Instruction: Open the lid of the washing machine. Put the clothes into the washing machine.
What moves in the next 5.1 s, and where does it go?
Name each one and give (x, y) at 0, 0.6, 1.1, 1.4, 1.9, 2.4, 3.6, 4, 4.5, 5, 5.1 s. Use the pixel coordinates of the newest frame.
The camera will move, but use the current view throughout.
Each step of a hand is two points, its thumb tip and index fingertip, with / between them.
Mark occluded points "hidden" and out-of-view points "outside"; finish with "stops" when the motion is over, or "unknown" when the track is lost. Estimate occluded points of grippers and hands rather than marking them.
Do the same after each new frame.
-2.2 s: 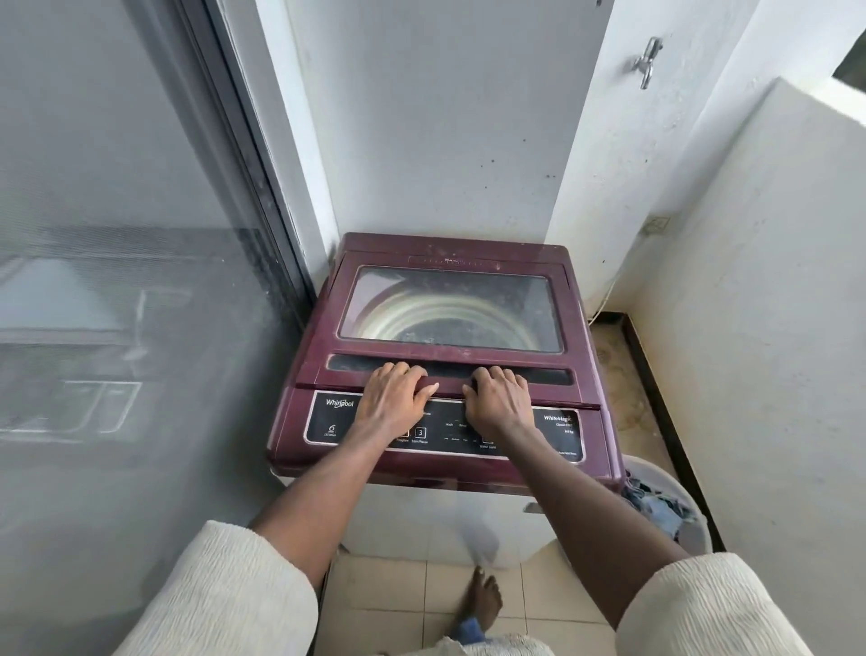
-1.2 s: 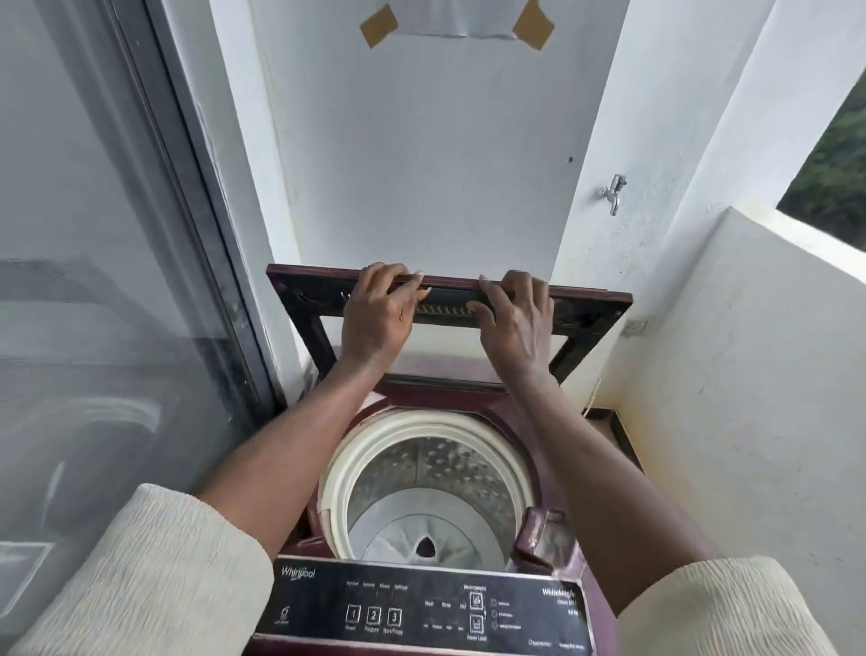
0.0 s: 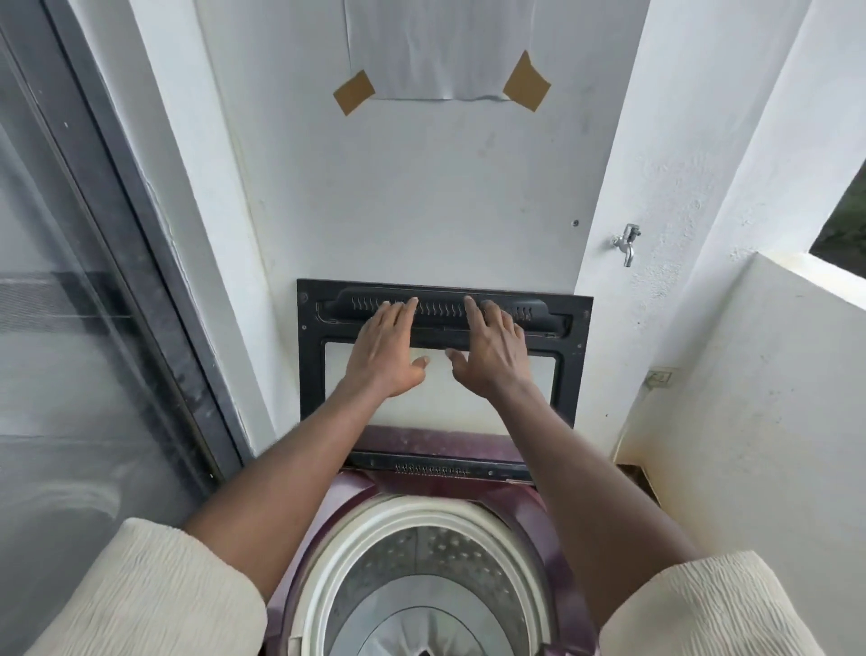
light blue-grey shirt: outside outside outside outside outside outside (468, 577) (390, 538) (354, 497) (424, 564) (429, 586)
left hand: (428, 357)/(408, 296) (479, 532)/(465, 466) outside outside outside outside (420, 515)/(439, 547) (375, 500)/(349, 482) (335, 469)/(320, 445) (415, 534)/(396, 501) (413, 558)/(396, 520)
right hand: (450, 349)/(474, 295) (537, 547)/(566, 481) outside outside outside outside (477, 636)/(480, 551) (403, 583)/(420, 523) (359, 543)/(399, 484) (435, 593)/(459, 523) (458, 615)/(466, 535)

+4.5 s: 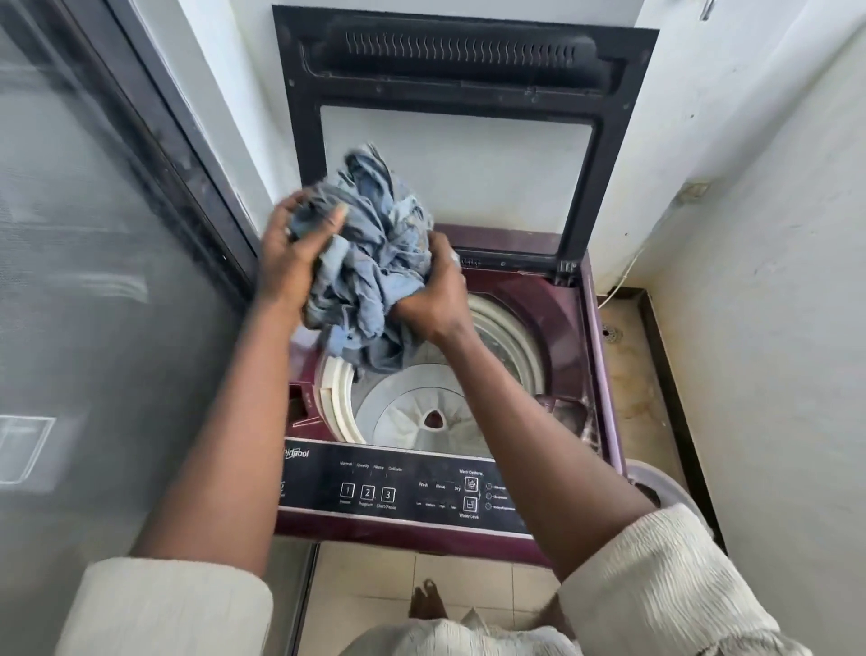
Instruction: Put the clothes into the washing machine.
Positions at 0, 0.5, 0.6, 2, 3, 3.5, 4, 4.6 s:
light blue-grey shirt: (365, 260) (434, 333) (439, 352) hidden hidden (447, 412) (447, 412) hidden
dark grey garment: hidden hidden hidden (638, 518) (800, 481) (830, 324) (547, 266) (443, 355)
left hand: (342, 214)/(324, 198) (426, 299)/(407, 276) (425, 322)/(408, 295) (621, 552)/(629, 509) (803, 519)/(769, 490) (741, 320)/(752, 370) (510, 270)/(486, 275) (433, 360)/(399, 315)
right hand: (373, 291)/(410, 245) (445, 348)/(469, 297) (465, 366)/(475, 308) (630, 552)/(660, 513) (784, 509)/(793, 473) (833, 371)/(774, 329) (549, 324)/(526, 289) (461, 375)/(471, 336)

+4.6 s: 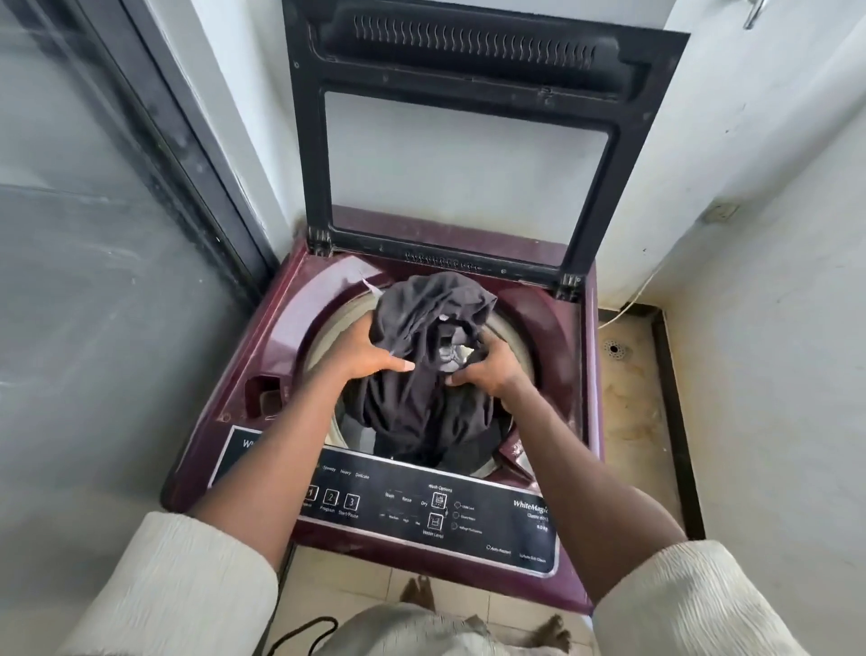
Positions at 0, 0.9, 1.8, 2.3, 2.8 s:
dark grey garment: (426, 363) (429, 425) stops
royal blue curtain: (621, 573) (621, 573) (610, 553) (593, 548) (617, 557)
left hand: (416, 366)/(389, 316) (750, 470)/(748, 442) (623, 583)/(600, 520) (608, 587)/(589, 538) (634, 550)/(634, 548)
right hand: (444, 385)/(461, 344) (742, 473)/(734, 442) (637, 578)/(657, 576) (606, 554)/(636, 568) (611, 567)/(648, 531)

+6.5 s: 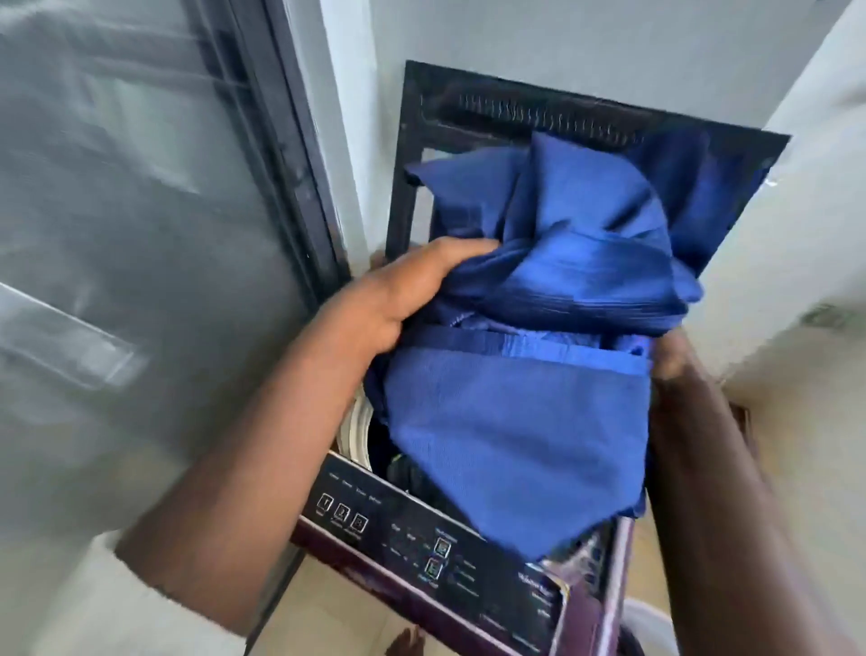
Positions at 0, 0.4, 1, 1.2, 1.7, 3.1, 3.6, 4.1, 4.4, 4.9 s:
royal blue curtain: (541, 325) (455, 409) (460, 438) (465, 436) (465, 436) (465, 436) (465, 436) (465, 436) (465, 436) hidden
brown eyelet curtain: hidden hidden hidden outside outside outside outside outside (570, 332) (442, 418)
left hand: (502, 254)/(509, 286) (436, 381)/(430, 379) (428, 452)/(421, 424) (548, 420)/(540, 408) outside outside outside outside/(861, 490) (546, 369)/(529, 317) (425, 439)/(406, 388)

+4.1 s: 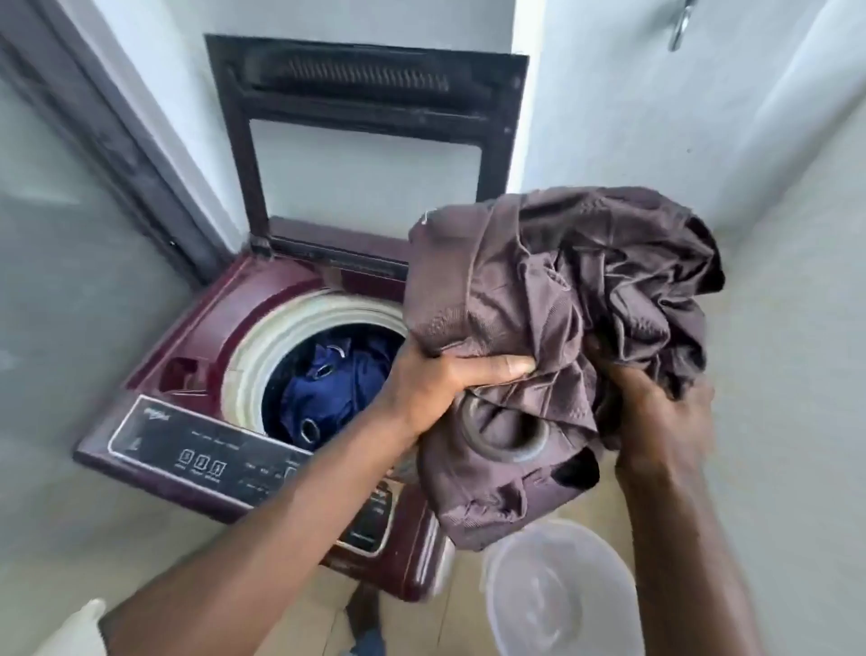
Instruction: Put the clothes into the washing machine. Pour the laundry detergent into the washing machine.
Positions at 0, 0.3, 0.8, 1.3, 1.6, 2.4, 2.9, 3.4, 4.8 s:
brown eyelet curtain: (548, 338) (262, 239) (287, 366) (330, 384) (341, 403) (299, 366) stops
left hand: (529, 375)/(517, 327) (260, 276)/(267, 240) (278, 388)/(270, 350) (318, 417)/(341, 368) (320, 421)/(330, 403) (433, 268)/(446, 258) outside unknown
right hand: (599, 355)/(613, 340) (342, 261)/(346, 256) (332, 376)/(332, 373) (354, 390)/(370, 369) (354, 408)/(369, 398) (465, 292)/(486, 284) outside unknown

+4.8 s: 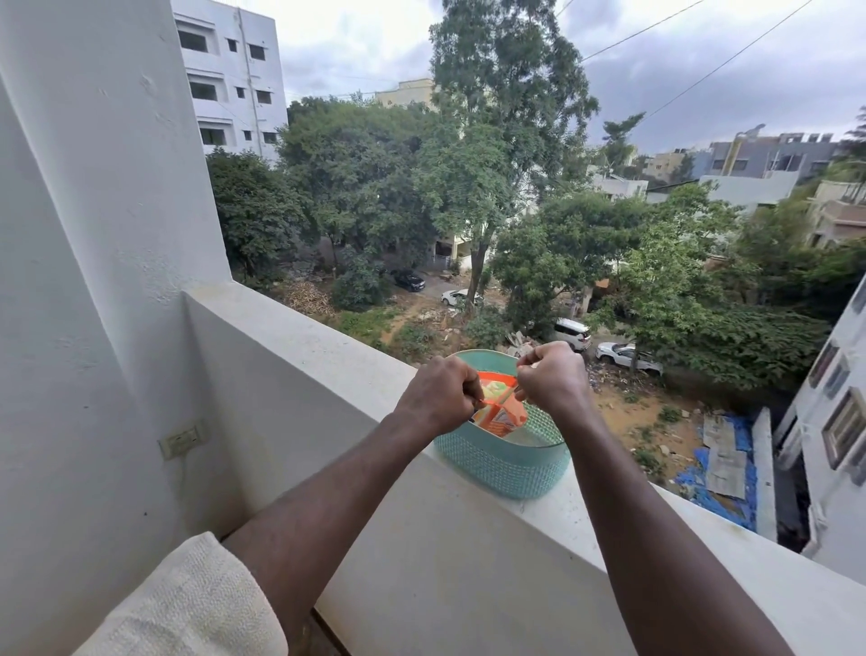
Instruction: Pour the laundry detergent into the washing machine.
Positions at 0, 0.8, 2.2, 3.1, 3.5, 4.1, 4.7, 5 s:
metal spoon: (511, 392) (534, 373) (425, 414) outside outside hidden hidden hidden
orange detergent packet: (497, 404) (493, 393) (521, 434) hidden hidden hidden hidden hidden
left hand: (474, 400)/(483, 400) (478, 385)/(481, 383) (331, 351)/(364, 391) outside outside outside outside outside
right hand: (524, 370)/(517, 375) (560, 359)/(556, 361) (498, 366)/(492, 362) outside outside outside outside outside

